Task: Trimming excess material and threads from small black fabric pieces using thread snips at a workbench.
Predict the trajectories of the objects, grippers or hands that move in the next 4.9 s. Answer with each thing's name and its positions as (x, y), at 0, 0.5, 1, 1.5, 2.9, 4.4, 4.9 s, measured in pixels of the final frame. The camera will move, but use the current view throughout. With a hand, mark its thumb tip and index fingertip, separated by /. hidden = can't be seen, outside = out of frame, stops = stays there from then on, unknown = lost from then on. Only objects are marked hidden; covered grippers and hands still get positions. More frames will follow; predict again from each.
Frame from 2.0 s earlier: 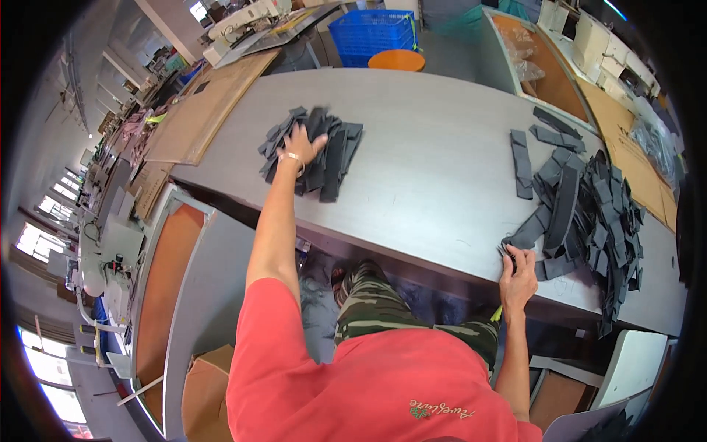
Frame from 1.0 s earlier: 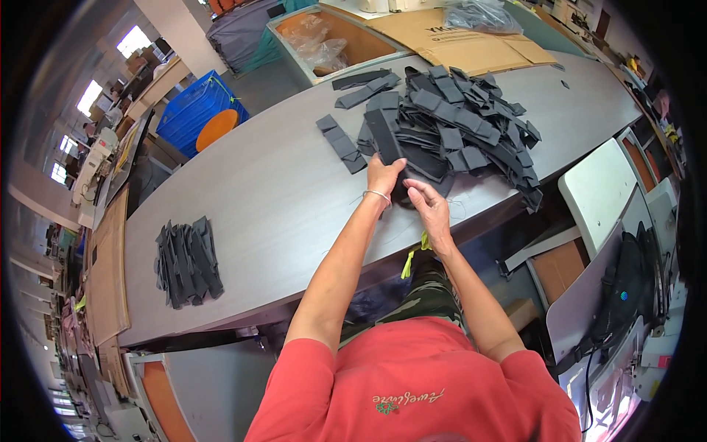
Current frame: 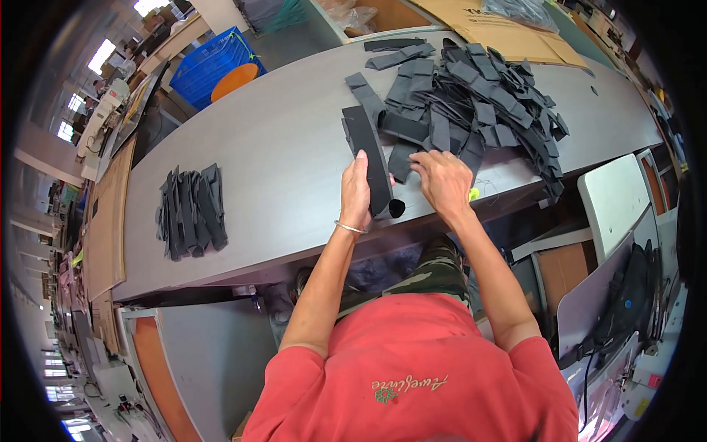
black thread snips with yellow ribbon: (405, 183) (388, 198) (364, 181) (357, 205) (359, 212) (394, 200) (378, 198)
black and grey fabric strip: (369, 158) (324, 210) (322, 222) (313, 240) (337, 243) (361, 255) (342, 285)
black and grey fabric strip: (407, 128) (379, 158) stops
left hand: (362, 153)/(380, 153) (313, 211)/(332, 199) (319, 226)/(337, 213) (316, 232)/(337, 232) (341, 239)/(349, 225) (378, 225)/(393, 225) (358, 235)/(363, 238)
right hand: (414, 167)/(415, 158) (381, 204)/(376, 192) (364, 184)/(360, 173) (350, 209)/(345, 199) (355, 214)/(356, 207) (386, 206)/(385, 194) (368, 210)/(365, 208)

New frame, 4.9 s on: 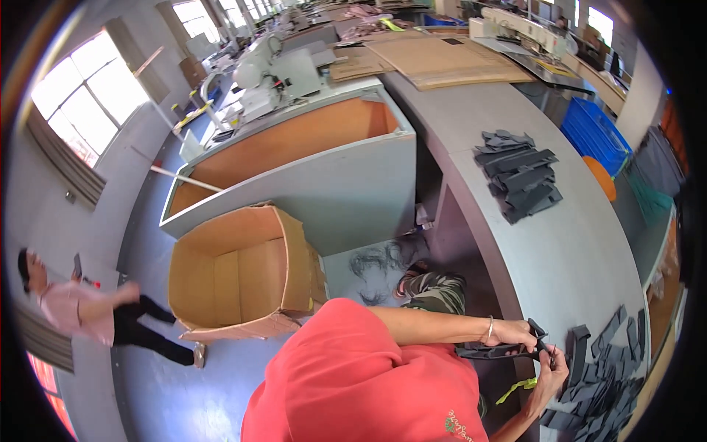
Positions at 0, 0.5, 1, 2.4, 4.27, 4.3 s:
black thread snips with yellow ribbon: (551, 358) (553, 353) (548, 360) (550, 371) (557, 376) (561, 377)
black and grey fabric strip: (508, 349) (503, 344) (502, 350) (539, 337) (537, 341) (536, 342)
left hand: (531, 350)/(527, 353) (545, 340)/(533, 344) (533, 347)/(533, 347) (533, 349)/(538, 337) (530, 354)/(542, 335) (530, 355)/(541, 336)
right hand: (543, 352)/(544, 349) (543, 346)/(545, 344) (541, 354)/(542, 355) (545, 361)/(560, 353) (554, 363)/(555, 368) (560, 362)/(560, 367)

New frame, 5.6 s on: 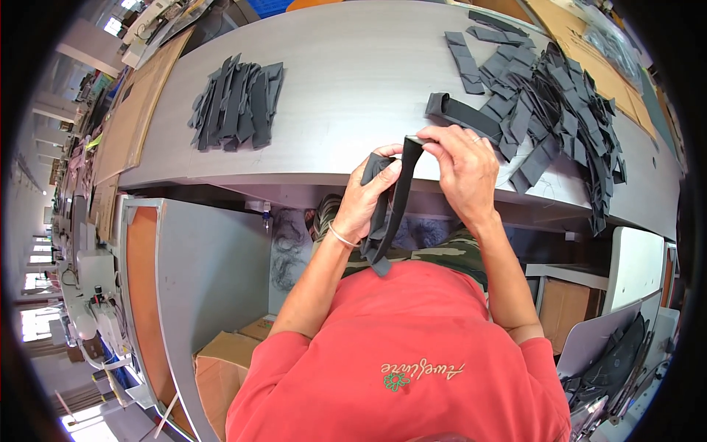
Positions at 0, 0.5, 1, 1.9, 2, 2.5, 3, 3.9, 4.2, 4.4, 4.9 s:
black thread snips with yellow ribbon: hidden (473, 133) (451, 153) (403, 199) (401, 199) (422, 189) (421, 187) (419, 207) (420, 208) (423, 179) (448, 174)
black and grey fabric strip: (392, 202) (417, 198) (397, 178) (378, 173) (378, 173) (371, 175) (371, 177) (375, 166) (382, 157) (373, 149) (389, 150)
left hand: (396, 162)/(402, 149) (405, 184)/(421, 172) (380, 166)/(405, 172) (361, 154)/(383, 155) (361, 155)/(381, 154) (345, 151)/(374, 140) (348, 150)/(380, 138) (355, 143)/(378, 148) (365, 139)/(391, 147) (353, 138)/(383, 143) (415, 172)/(412, 154)
right hand: (428, 145)/(426, 133) (446, 135)/(448, 128) (429, 156)/(434, 128) (402, 199)/(400, 188) (403, 199)/(402, 188) (419, 194)/(417, 180) (422, 191)/(418, 178) (400, 225)/(397, 192) (405, 214)/(398, 202) (404, 188)/(400, 169) (431, 183)/(420, 161)

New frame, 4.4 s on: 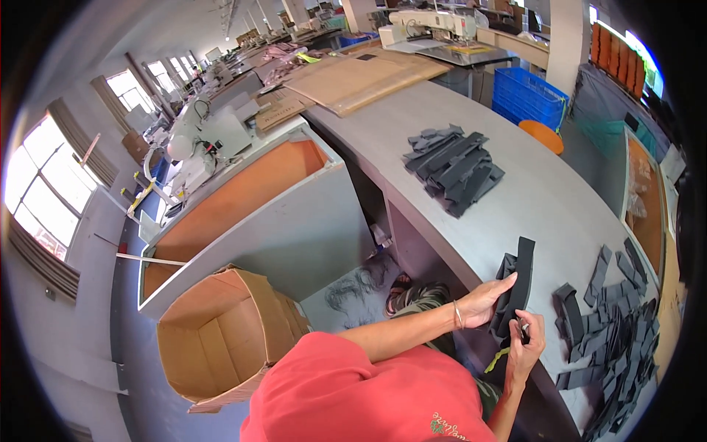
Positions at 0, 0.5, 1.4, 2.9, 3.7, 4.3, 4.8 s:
black thread snips with yellow ribbon: (523, 330) (534, 340) (574, 322) (538, 338) (525, 343) (528, 329) (527, 342)
black and grey fabric strip: (515, 287) (521, 296) (527, 328) (521, 320) (526, 259) (527, 309) (524, 296)
left hand: (512, 271)/(522, 289) (525, 322)/(530, 310) (508, 328)/(515, 323) (515, 321)/(523, 315) (515, 311)/(519, 301) (514, 311)/(520, 313) (514, 305)/(505, 309)
right hand: (507, 326)/(518, 313) (520, 337)/(528, 319) (560, 305)/(556, 307) (527, 328)/(525, 329) (517, 335)/(525, 323) (520, 321)/(521, 319) (520, 340)/(532, 330)

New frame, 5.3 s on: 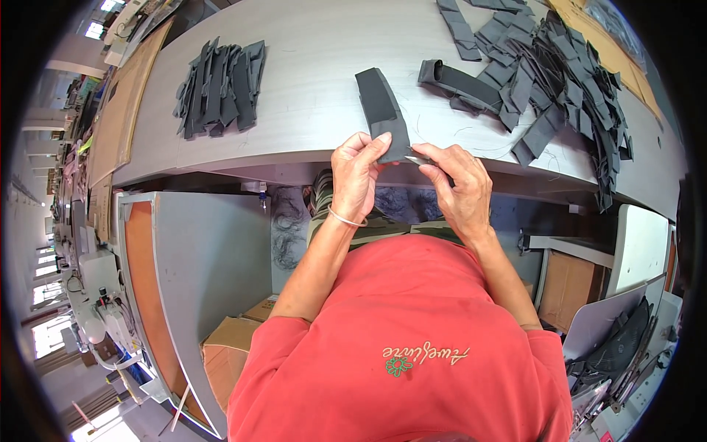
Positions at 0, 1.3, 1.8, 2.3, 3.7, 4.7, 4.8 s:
black thread snips with yellow ribbon: (424, 161) (422, 154) (403, 162) (492, 123) (429, 128) (439, 117) (431, 108)
black and grey fabric strip: (383, 116) (377, 115) (380, 115) (429, 200) (385, 203) (398, 193) (387, 191)
left hand: (382, 136)/(377, 148) (376, 137)/(374, 148) (383, 137)/(378, 154) (410, 130)/(397, 93) (392, 143)/(406, 134) (394, 121)/(411, 134) (400, 120)/(413, 130)
right hand: (425, 168)/(418, 148) (426, 161)/(424, 149) (410, 171)/(411, 159) (455, 121)/(454, 122) (433, 132)/(430, 120) (422, 117)/(423, 112) (418, 116)/(420, 108)

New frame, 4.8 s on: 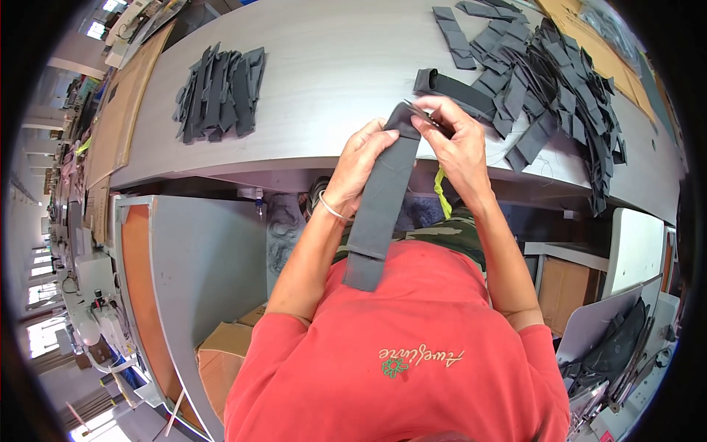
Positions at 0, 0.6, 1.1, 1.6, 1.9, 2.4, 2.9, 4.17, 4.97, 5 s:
black thread snips with yellow ribbon: (425, 116) (417, 158) (395, 169) (394, 164) (397, 169) (394, 164) (424, 164) (444, 153) (399, 207) (398, 208)
black and grey fabric strip: (382, 197) (380, 198) (387, 201) (388, 204) (387, 204) (390, 207) (388, 203) (418, 129) (404, 143) (403, 143)
left hand: (395, 128)/(408, 137) (370, 128)/(377, 134) (370, 128)/(370, 139) (375, 128)/(366, 147) (376, 130)/(372, 145) (375, 131)/(378, 142) (377, 129)/(382, 142) (384, 175)/(405, 175) (400, 134)/(388, 124) (400, 134)/(386, 124)
right hand: (413, 124)/(415, 116) (412, 168)/(411, 153) (392, 177)/(389, 159) (394, 172)/(390, 158) (397, 177)/(394, 160) (394, 174)/(392, 160) (405, 170)/(413, 165) (422, 153)/(417, 132) (419, 204)/(399, 197) (419, 204)/(398, 198)

